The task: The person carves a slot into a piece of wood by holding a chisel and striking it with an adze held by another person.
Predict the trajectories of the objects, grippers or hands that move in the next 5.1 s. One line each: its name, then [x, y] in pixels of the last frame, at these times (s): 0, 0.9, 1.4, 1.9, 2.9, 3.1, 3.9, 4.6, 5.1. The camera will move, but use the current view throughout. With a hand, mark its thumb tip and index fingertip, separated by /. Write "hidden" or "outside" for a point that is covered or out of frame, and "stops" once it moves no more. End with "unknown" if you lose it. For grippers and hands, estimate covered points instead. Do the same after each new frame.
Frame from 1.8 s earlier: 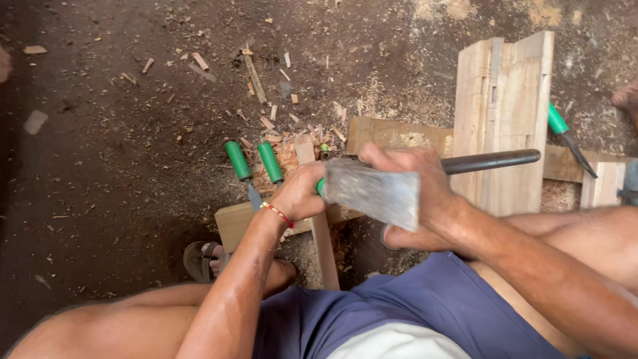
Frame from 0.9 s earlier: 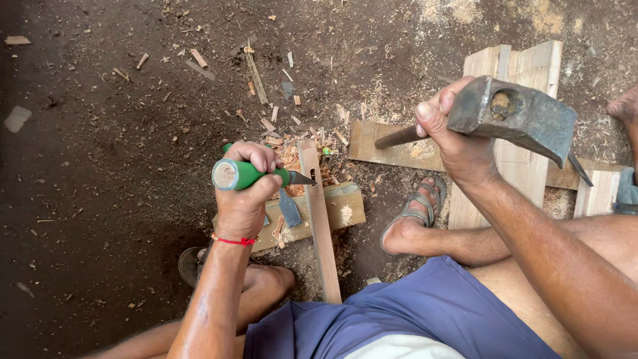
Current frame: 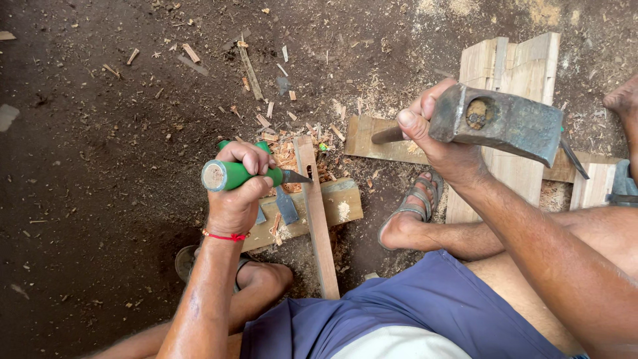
steel adze with dark wooden handle: [483, 121] [255, 194] [242, 185] [275, 176] [367, 107] [363, 108] [349, 118] [251, 189] [299, 223]
left hand: [270, 183]/[251, 171] [280, 185]/[256, 152] [291, 189]/[283, 163] [304, 184]/[293, 160] [271, 189]/[253, 179] [271, 189]/[255, 178] [262, 188]/[246, 176] [293, 193]/[275, 162] [303, 190]/[285, 162]
right hand: [403, 117]/[426, 112] [310, 170]/[292, 157] [290, 170]/[300, 153] [326, 173]/[315, 153] [344, 174]/[347, 139] [345, 174]/[353, 146] [334, 180]/[340, 150] [305, 172]/[303, 162] [328, 174]/[338, 170]

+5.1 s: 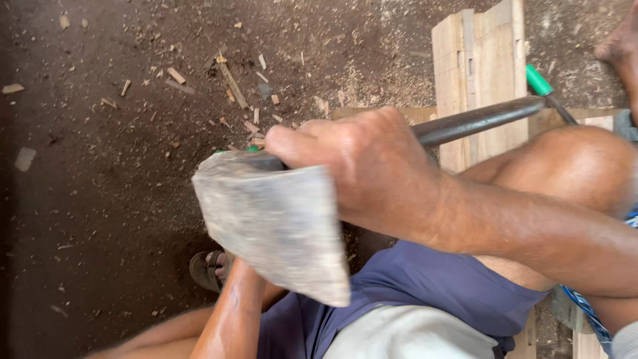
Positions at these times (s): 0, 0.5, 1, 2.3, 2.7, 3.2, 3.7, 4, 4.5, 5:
steel adze with dark wooden handle: [269, 209] [285, 183] [305, 194] [446, 158] [460, 125] [458, 117] [450, 103] [447, 97] [449, 85] [443, 87]
green-handled narrow chisel: hidden hidden hidden [269, 143] [292, 179] [277, 144] [301, 198] [332, 225] [328, 216] [320, 208]
left hand: [293, 188]/[273, 165] [303, 175]/[291, 158] [306, 171]/[293, 153] [319, 133]/[295, 137] [328, 173]/[307, 171] [294, 160]/[289, 134] [342, 198]/[321, 194] [365, 248]/[354, 230] [358, 238]/[351, 215] [354, 227]/[343, 205]
right hand: [288, 164]/[296, 159] [314, 169]/[318, 159] [332, 184]/[328, 165] [376, 146]/[396, 143] [385, 123]/[405, 120] [386, 115]/[405, 112] [376, 107]/[395, 106] [374, 108]/[391, 102] [382, 101]/[403, 97] [375, 104]/[397, 99]

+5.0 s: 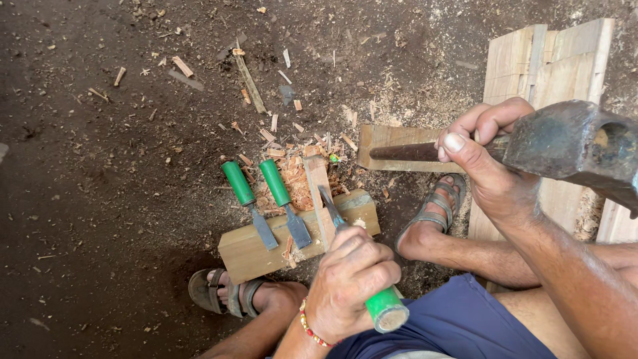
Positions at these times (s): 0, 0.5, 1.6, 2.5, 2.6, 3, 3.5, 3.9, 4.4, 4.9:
steel adze with dark wooden handle: [563, 143] [552, 142] [537, 160] [469, 312] [465, 313] [441, 262] [430, 264] [570, 214] [576, 168] [563, 139]
green-handled narrow chisel: [363, 271] [361, 270] [355, 270] [356, 265] [354, 262] [341, 243] [332, 201] [310, 214] [369, 296] [366, 278]
left hand: [406, 304]/[397, 278] [402, 298]/[392, 272] [393, 299]/[386, 276] [397, 280]/[382, 256] [384, 273]/[380, 253] [372, 253]/[377, 231] [364, 211]/[357, 185] [381, 223]/[347, 208] [389, 324]/[394, 306] [393, 311]/[395, 290]
right hand: [452, 140]/[484, 139] [445, 140]/[477, 138] [428, 152]/[452, 142] [443, 288]/[446, 267] [437, 280]/[430, 257] [440, 286]/[436, 264] [409, 263]/[415, 251] [458, 195]/[488, 193] [462, 154]/[492, 151] [460, 143]/[492, 144]

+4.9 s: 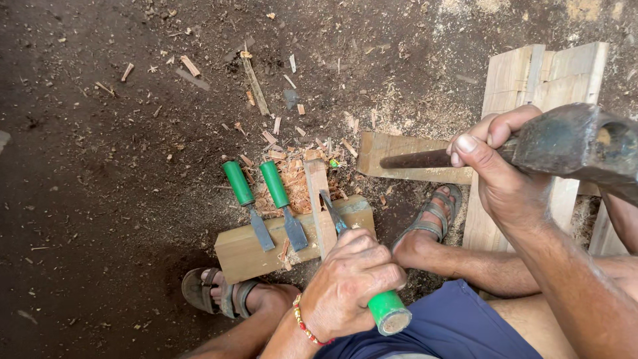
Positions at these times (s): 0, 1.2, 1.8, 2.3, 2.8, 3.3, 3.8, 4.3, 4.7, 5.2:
steel adze with dark wooden handle: [568, 143] [563, 149] [566, 147] [533, 175] [517, 198] [492, 274] [495, 295] [483, 301] [456, 313] [467, 318]
left hand: [392, 306]/[395, 285] [394, 305]/[393, 283] [396, 299]/[389, 275] [397, 292]/[396, 274] [394, 295]/[388, 272] [401, 292]/[394, 269] [397, 298]/[397, 274] [395, 296]/[396, 271] [398, 299]/[398, 271] [383, 279]/[390, 260]
right hand: [466, 142]/[498, 145] [458, 146]/[488, 145] [456, 144]/[486, 143] [432, 162]/[456, 158] [415, 184]/[439, 176] [427, 247]/[437, 223] [436, 285]/[463, 282] [445, 299]/[445, 269] [451, 292]/[447, 272] [421, 277]/[429, 258]

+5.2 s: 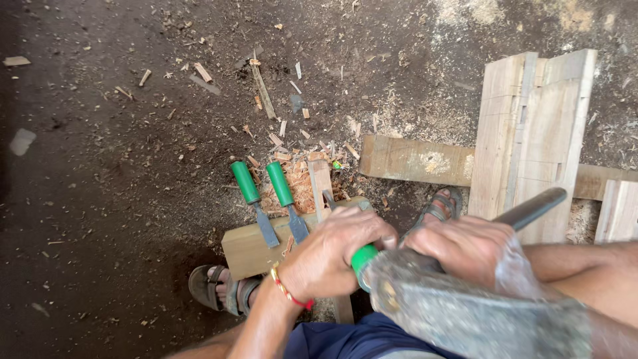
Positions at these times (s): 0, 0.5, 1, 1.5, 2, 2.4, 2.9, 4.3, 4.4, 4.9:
steel adze with dark wooden handle: [459, 304] [504, 287] [418, 233] [428, 248] [474, 285] [456, 262] [476, 288] [539, 168] [540, 166] [506, 172]
green-handled narrow chisel: [359, 251] [346, 213] [333, 206] [329, 205] [340, 201] [336, 191] [338, 191] [314, 197] [312, 197] [320, 202]
left hand: [379, 269]/[385, 249] [347, 238]/[362, 220] [358, 231]/[369, 206] [357, 228]/[372, 200] [360, 226]/[367, 195] [357, 215]/[364, 193] [349, 211]/[348, 199] [340, 214]/[338, 207] [337, 216]/[335, 207] [335, 222]/[344, 217]
right hand: [415, 266]/[422, 248] [426, 267]/[435, 248] [402, 248]/[410, 231] [389, 260]/[390, 242] [411, 267]/[412, 250] [399, 252]/[397, 235] [410, 253]/[414, 242] [439, 158]/[460, 166] [439, 159]/[460, 166] [412, 174]/[425, 170]

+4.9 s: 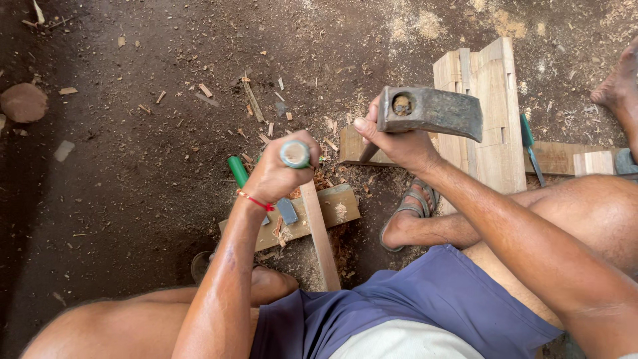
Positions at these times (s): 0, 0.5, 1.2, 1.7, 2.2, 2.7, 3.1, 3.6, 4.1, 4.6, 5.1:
steel adze with dark wooden handle: [421, 112] [363, 168] [357, 178] [378, 192] [448, 145] [457, 101] [464, 90] [458, 87] [444, 93] [419, 103] [306, 158]
green-handled narrow chisel: [295, 156] [311, 161] [314, 171] [319, 167] [292, 127] [242, 142] [250, 157] [258, 165] [260, 171] [271, 171] hidden
left hand: [310, 175]/[314, 164] [342, 176]/[339, 164] [342, 182]/[341, 168] [337, 183]/[338, 158] [317, 150]/[309, 121] [264, 147]/[240, 123] [277, 166]/[257, 150] [281, 177]/[265, 162] [282, 183]/[267, 170] [296, 179]/[284, 167] [315, 169]/[305, 152]
right hand: [358, 126]/[368, 124] [345, 167]/[353, 159] [355, 187]/[359, 176] [376, 225]/[351, 180] [375, 137]/[390, 135] [395, 108]/[414, 103] [405, 95]/[419, 98] [399, 94]/[412, 97] [385, 101]/[396, 103] [355, 117]/[366, 123] [317, 156]/[315, 141]

